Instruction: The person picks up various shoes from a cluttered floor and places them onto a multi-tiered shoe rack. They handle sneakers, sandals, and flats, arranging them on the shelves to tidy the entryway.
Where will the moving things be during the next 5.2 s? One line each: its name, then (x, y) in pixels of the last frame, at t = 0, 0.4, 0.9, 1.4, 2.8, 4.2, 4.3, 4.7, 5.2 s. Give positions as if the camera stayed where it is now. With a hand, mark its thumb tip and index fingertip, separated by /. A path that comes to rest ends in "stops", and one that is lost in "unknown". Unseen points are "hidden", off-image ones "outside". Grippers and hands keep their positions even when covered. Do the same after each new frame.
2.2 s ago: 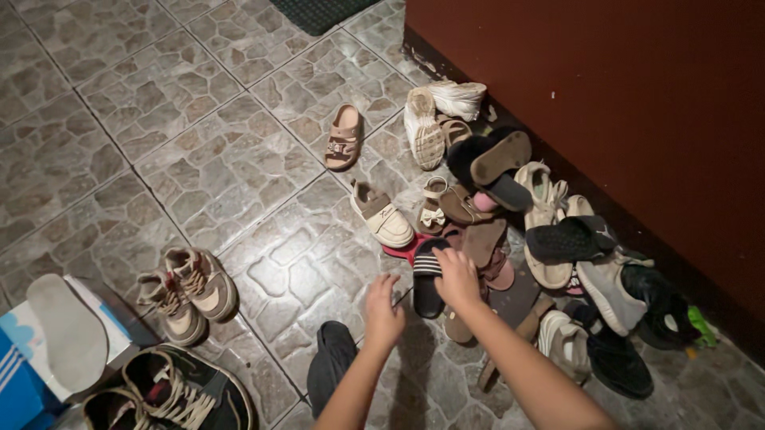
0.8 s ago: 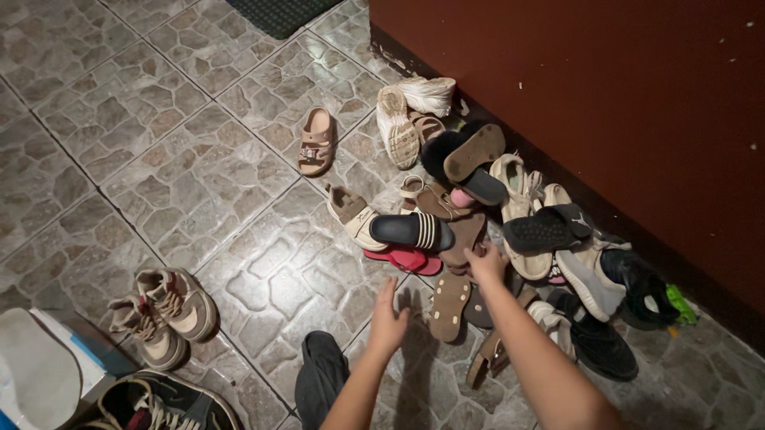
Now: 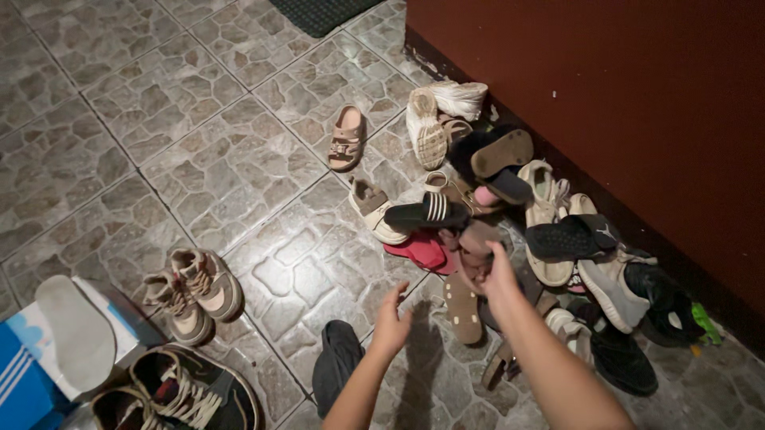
mauve sandal with brown sole: (478, 248) (431, 253) (408, 258) (410, 256) (393, 273) (404, 262) stops
mauve sandal with knotted straps: (466, 265) (410, 258) (375, 267) (368, 273) stops
small beige sandal with cream bow: (435, 185) (435, 185) (435, 185) (435, 185) (390, 214) (325, 290) (325, 292) (322, 272) (314, 280)
small beige sandal with cream strap: (463, 309) (463, 309) (463, 309) (463, 309) (463, 309) (373, 290) (356, 283) (302, 297) (302, 303)
left hand: (410, 311)/(405, 283) (424, 299)/(407, 275) (383, 303)/(364, 281) (408, 313)/(402, 273) (408, 288)/(386, 263) (324, 303)/(320, 294) (324, 304)/(321, 296) (289, 312)/(319, 292) (293, 306)/(312, 298)
right hand: (488, 238)/(481, 247) (447, 260)/(430, 261) (460, 247)/(456, 244) (453, 211)/(442, 197) (406, 239)/(400, 225) (388, 279)/(388, 263) (376, 280)/(372, 263) (334, 305)/(317, 298) (345, 313)/(325, 306)

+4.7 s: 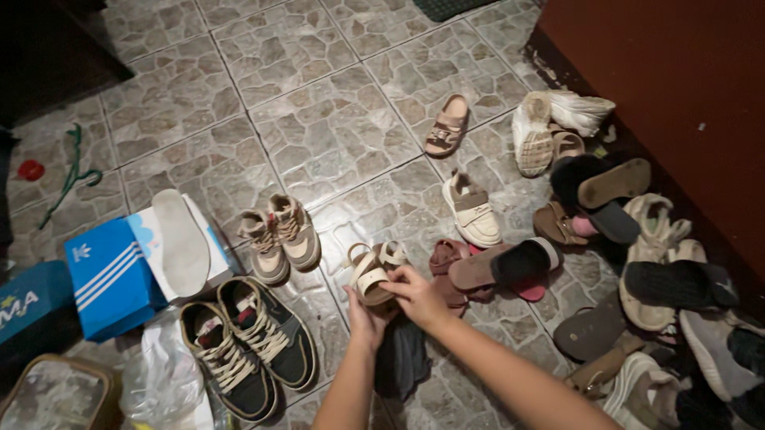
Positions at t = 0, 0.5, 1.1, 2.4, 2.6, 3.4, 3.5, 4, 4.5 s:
small beige sandal with cream bow: (392, 260) (382, 266) (380, 260) (384, 282) (383, 276) (381, 268) stops
small beige sandal with cream strap: (371, 279) (366, 285) (365, 274) (362, 295) (361, 290) (347, 280) (348, 274) (348, 282) (348, 282)
small pink sandal: (583, 225) (583, 225) (583, 225) (583, 225) (583, 225) (583, 225) (583, 225) (583, 225) (569, 232)
left hand: (345, 290)/(375, 278) (349, 286)/(366, 282) (382, 289)/(365, 276) (355, 304)/(342, 294) (354, 302)/(343, 291) (356, 299)/(349, 285) (359, 293)/(351, 274) (482, 293)/(482, 261) (484, 313)/(486, 275)
right hand: (395, 295)/(382, 284) (400, 306)/(383, 294) (385, 282)/(385, 275) (399, 310)/(395, 280) (395, 307)/(394, 274) (400, 309)/(396, 270) (403, 304)/(398, 265) (523, 257)/(538, 225) (559, 254)/(550, 228)

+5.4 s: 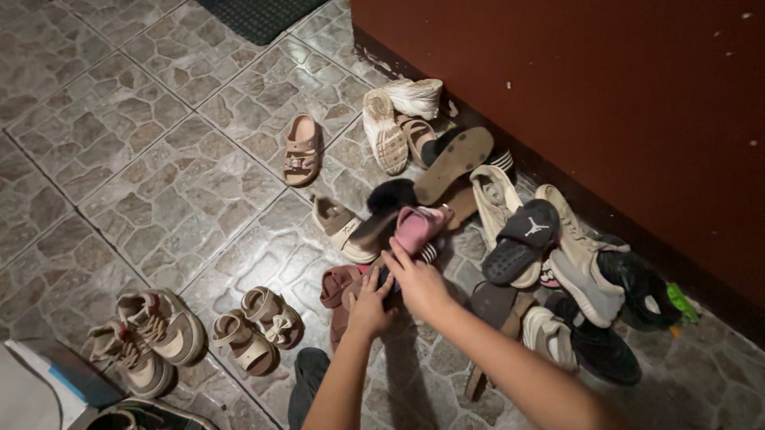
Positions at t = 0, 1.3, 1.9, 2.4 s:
small pink sandal: (418, 228) (404, 221) stops
black Jordan slide: (521, 241) (460, 270) stops
small pink patterned sandal: (549, 275) (549, 275) (545, 238) (552, 231)
right hand: (406, 281)/(388, 253) (477, 268)/(492, 236) (544, 257)/(538, 230) (545, 251)/(562, 246)

